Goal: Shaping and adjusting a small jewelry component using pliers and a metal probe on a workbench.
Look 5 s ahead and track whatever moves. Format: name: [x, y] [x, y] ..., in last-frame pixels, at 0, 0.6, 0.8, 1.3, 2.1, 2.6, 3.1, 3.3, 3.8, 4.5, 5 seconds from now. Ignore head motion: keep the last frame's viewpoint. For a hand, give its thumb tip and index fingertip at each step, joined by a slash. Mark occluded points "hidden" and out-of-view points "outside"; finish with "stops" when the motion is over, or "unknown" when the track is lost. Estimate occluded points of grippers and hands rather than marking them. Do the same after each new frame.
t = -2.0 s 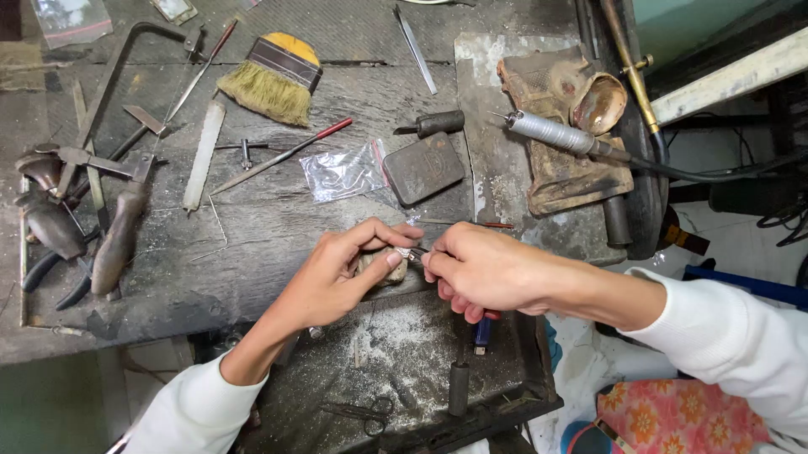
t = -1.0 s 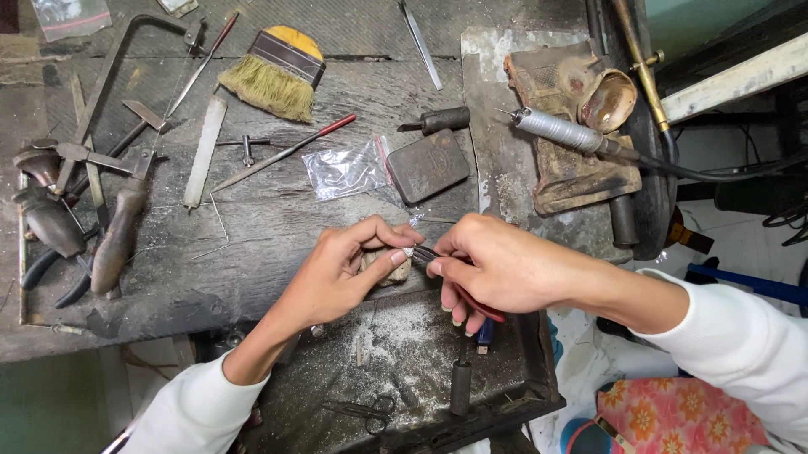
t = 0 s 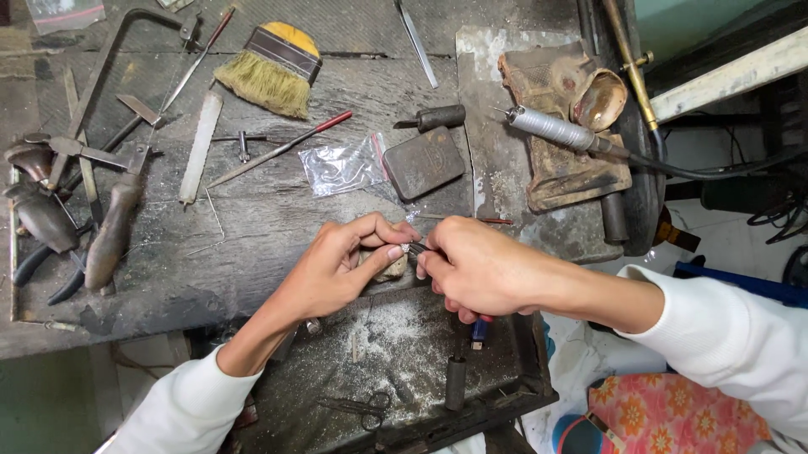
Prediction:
red-handled pliers: [427, 253] [430, 256] [442, 262] [444, 262] [429, 254] [425, 253] [422, 252] [423, 251] [447, 268] [441, 259] [432, 256]
right hand: [428, 258]/[438, 295] [430, 257]/[435, 290] [431, 265]/[436, 295] [436, 267]/[437, 294] [429, 262]/[436, 295] [428, 261]/[434, 276] [423, 255]/[432, 289] [428, 258]/[430, 288] [446, 278]/[443, 303] [445, 261]/[444, 292] [439, 263]/[443, 301]

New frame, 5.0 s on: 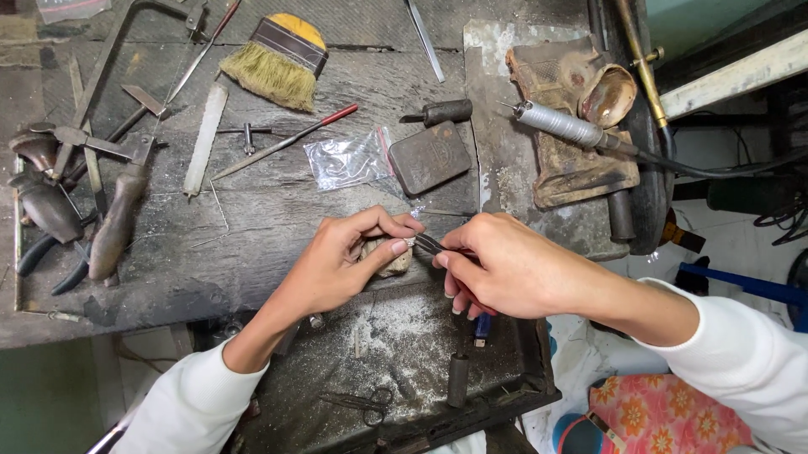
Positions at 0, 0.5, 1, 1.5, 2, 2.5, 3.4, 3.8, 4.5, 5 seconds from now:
right hand: [446, 258]/[450, 297] [445, 255]/[450, 283] [441, 254]/[448, 285] [434, 256]/[445, 290] [436, 252]/[439, 284] [440, 261]/[441, 291] [446, 276]/[453, 288] [445, 270]/[451, 287] [434, 254]/[444, 272] [441, 271]/[444, 281]

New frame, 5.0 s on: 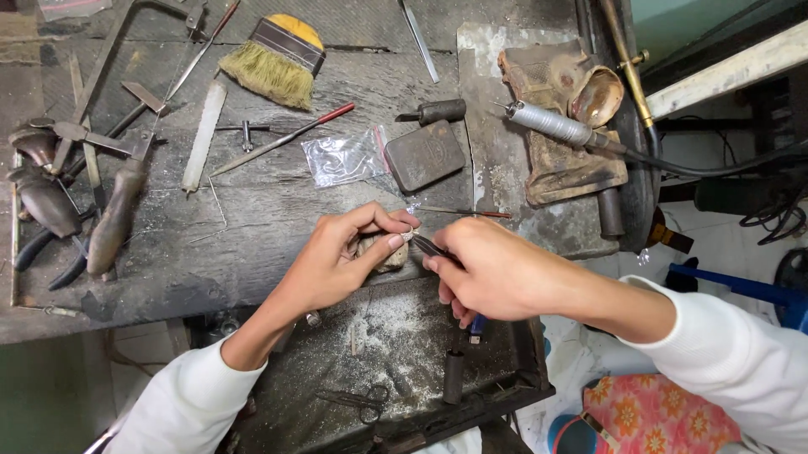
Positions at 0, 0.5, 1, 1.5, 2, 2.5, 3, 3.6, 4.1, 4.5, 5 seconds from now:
red-handled pliers: [439, 253] [447, 248] [439, 243] [437, 242] [433, 240] [425, 236] [424, 235] [423, 235] [438, 247] [432, 245] [423, 239]
right hand: [437, 263]/[440, 274] [447, 249]/[440, 262] [442, 249]/[439, 277] [438, 247]/[441, 281] [437, 248]/[440, 280] [440, 243]/[447, 271] [435, 247]/[446, 279] [428, 242]/[442, 280] [439, 255]/[445, 289] [433, 253]/[437, 286] [432, 253]/[437, 279]

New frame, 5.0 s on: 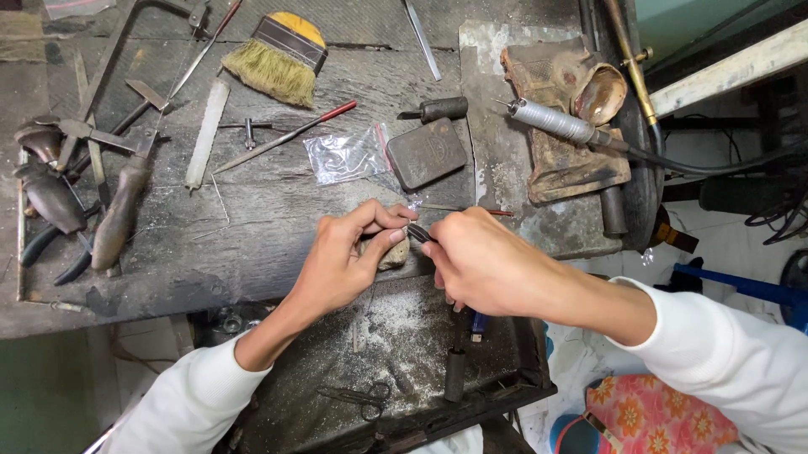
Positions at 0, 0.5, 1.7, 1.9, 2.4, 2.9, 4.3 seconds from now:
red-handled pliers: [424, 236] [417, 234] [459, 253] [452, 275] [427, 291] [428, 274] [431, 267]
small silver ring: [405, 231] [404, 232] [402, 225] [398, 220] [393, 215] [399, 221] [398, 227]
left hand: [400, 235]/[406, 230] [400, 234]/[402, 233] [398, 233]/[401, 216] [396, 233]/[405, 202] [399, 234]/[396, 198] [401, 231]/[410, 195] [396, 235]/[394, 230]
right hand: [433, 250]/[439, 276] [429, 249]/[438, 264] [443, 253]/[438, 285] [440, 269]/[422, 286] [412, 291]/[388, 294] [426, 270]/[404, 288] [422, 259]/[417, 297]

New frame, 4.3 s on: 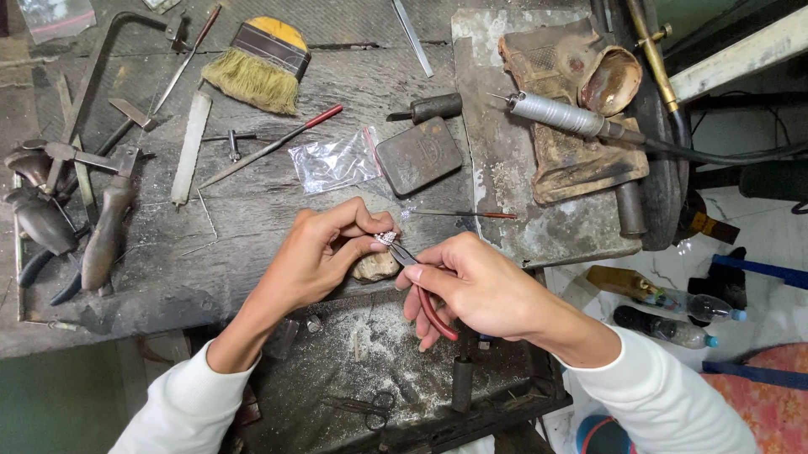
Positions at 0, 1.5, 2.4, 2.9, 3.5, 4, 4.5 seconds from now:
red-handled pliers: [419, 280] [406, 257] [461, 320] [449, 300] [428, 281] stops
left hand: [383, 246]/[381, 239] [382, 245]/[374, 243] [379, 242]/[384, 232] [381, 242]/[385, 232] [381, 241]/[393, 227] [385, 235]/[381, 238] [391, 239]/[379, 243]
right hand: [410, 271]/[405, 312] [401, 264]/[396, 301] [446, 318]/[434, 326] [440, 313]/[415, 306] [416, 273]/[414, 315] [415, 267]/[409, 311] [418, 269]/[415, 316]

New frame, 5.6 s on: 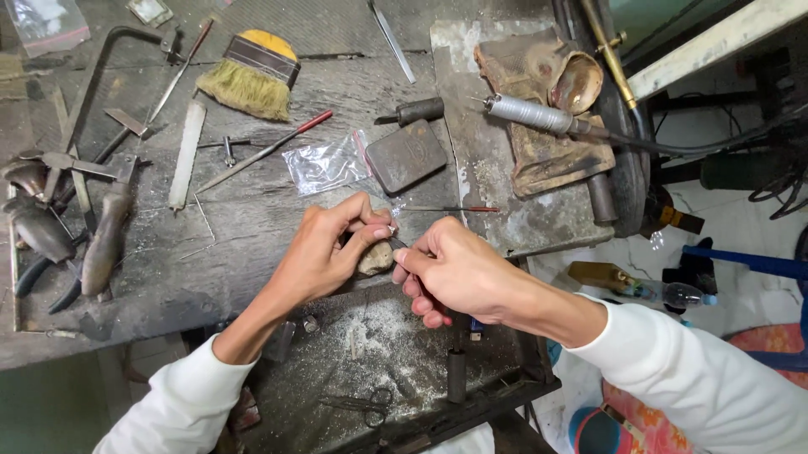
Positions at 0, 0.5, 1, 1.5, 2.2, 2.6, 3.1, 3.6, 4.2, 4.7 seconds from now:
red-handled pliers: [403, 250] [401, 250] [453, 293] [444, 273] [418, 236] [416, 237] [428, 237] [422, 242] [422, 241] [428, 238]
small silver ring: [390, 230] [390, 231] [385, 230] [386, 230] [373, 223] [373, 223] [366, 225] [364, 230] [375, 234] [375, 230]
left hand: [389, 225]/[375, 235] [388, 225]/[374, 239] [372, 223]/[387, 225] [374, 235]/[391, 217] [378, 239]/[375, 213] [378, 239]/[375, 211] [377, 235]/[368, 209] [379, 229]/[363, 226] [381, 232]/[373, 226] [386, 234]/[381, 221]
right hand: [400, 254]/[395, 292] [398, 255]/[395, 290] [438, 287]/[430, 308] [424, 268]/[428, 300] [389, 229]/[380, 217] [392, 231]/[381, 223] [412, 235]/[395, 225] [401, 241]/[392, 229] [396, 237]/[386, 226] [418, 227]/[399, 221]

